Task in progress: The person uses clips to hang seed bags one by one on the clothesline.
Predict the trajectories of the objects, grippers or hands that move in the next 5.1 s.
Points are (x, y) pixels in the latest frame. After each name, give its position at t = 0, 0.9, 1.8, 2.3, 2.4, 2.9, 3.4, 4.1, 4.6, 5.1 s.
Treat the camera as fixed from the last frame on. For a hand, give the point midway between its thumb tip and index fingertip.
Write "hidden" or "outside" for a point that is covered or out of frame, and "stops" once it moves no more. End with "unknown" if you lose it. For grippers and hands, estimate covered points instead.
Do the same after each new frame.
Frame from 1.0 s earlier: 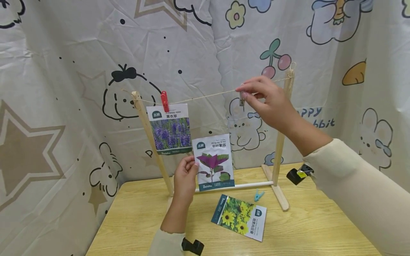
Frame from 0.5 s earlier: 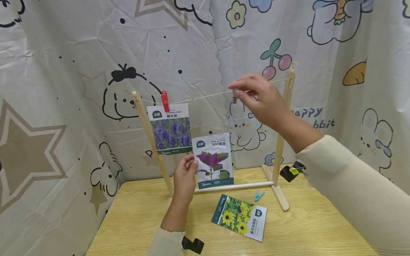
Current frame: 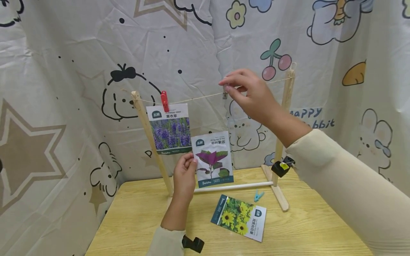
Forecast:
purple-leaf perilla seed packet: (213, 159) (212, 155) (213, 150) (213, 147) (212, 146) (213, 144) (212, 140) (211, 137) stops
clear gray clothes clip: (225, 90) (213, 85) (209, 85) (207, 87) (207, 88) (206, 90) (206, 93) (205, 97) stops
left hand: (195, 156) (195, 152) (195, 147) (195, 144) (194, 143) (194, 141) (194, 137) (193, 133) (193, 131) (192, 130)
right hand: (223, 89) (211, 81) (205, 80) (203, 81) (203, 81) (202, 83) (201, 87) (201, 90) (202, 92) (201, 94)

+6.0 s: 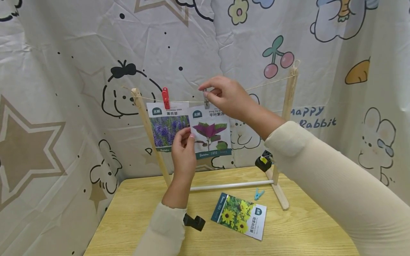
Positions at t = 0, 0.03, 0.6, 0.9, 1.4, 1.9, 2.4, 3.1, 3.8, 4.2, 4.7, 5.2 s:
left hand: (192, 131) (192, 131) (190, 134) (191, 135) (192, 139) (194, 143) (197, 147) (201, 150) (202, 152) (203, 154) (206, 156) (211, 159)
right hand: (202, 93) (202, 93) (206, 90) (208, 90) (213, 94) (220, 97) (225, 101) (231, 106) (235, 112) (237, 117) (240, 123) (244, 130)

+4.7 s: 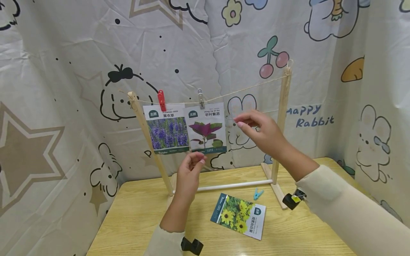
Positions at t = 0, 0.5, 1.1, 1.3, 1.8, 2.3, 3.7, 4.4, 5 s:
left hand: (204, 157) (208, 160) (211, 164) (211, 164) (212, 167) (214, 169) (219, 176) (220, 178) (222, 181)
right hand: (235, 123) (239, 130) (242, 138) (243, 139) (245, 144) (247, 150) (251, 163) (251, 169) (252, 174)

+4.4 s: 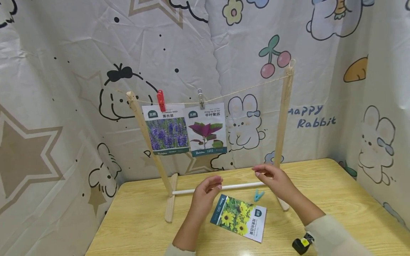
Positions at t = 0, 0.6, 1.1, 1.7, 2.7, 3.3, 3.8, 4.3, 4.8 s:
yellow sunflower seed packet: (239, 218) (239, 218) (239, 218) (239, 218) (239, 218) (239, 218) (240, 221) (239, 226) (240, 228)
left hand: (220, 179) (222, 182) (224, 184) (233, 192) (237, 207) (238, 210) (238, 212) (233, 212) (232, 215)
right hand: (252, 170) (253, 175) (252, 180) (254, 185) (255, 191) (256, 192) (258, 191) (259, 192) (260, 195)

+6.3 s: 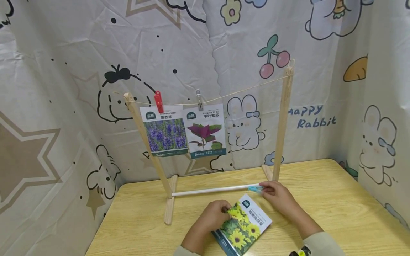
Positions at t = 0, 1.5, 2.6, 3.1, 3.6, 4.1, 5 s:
yellow sunflower seed packet: (241, 227) (241, 216) (240, 206) (239, 203) (239, 200) (238, 196) (237, 191)
light blue clothes clip: (256, 188) (259, 183) (261, 182) (263, 180) (266, 177) (265, 176) (266, 171)
left hand: (231, 212) (229, 201) (227, 196) (225, 194) (225, 192) (224, 189) (222, 185)
right hand: (258, 187) (261, 179) (263, 178) (264, 176) (266, 174) (267, 171) (267, 165)

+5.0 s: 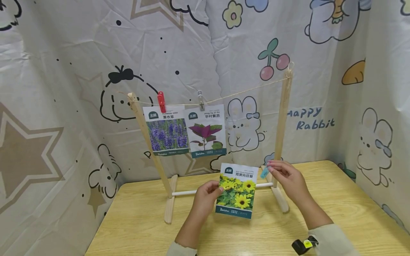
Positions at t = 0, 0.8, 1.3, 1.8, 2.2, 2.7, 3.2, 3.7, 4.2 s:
yellow sunflower seed packet: (237, 191) (237, 187) (237, 185) (237, 183) (238, 181) (240, 178) (240, 175) (239, 173) (240, 171)
light blue clothes clip: (265, 171) (266, 167) (269, 161) (271, 158) (272, 153) (274, 148) (276, 140) (276, 136) (276, 130)
left hand: (223, 185) (222, 181) (222, 179) (222, 178) (222, 176) (223, 173) (223, 171) (222, 168) (222, 166)
right hand: (267, 165) (268, 160) (271, 155) (271, 151) (273, 147) (275, 142) (276, 135) (276, 131) (276, 125)

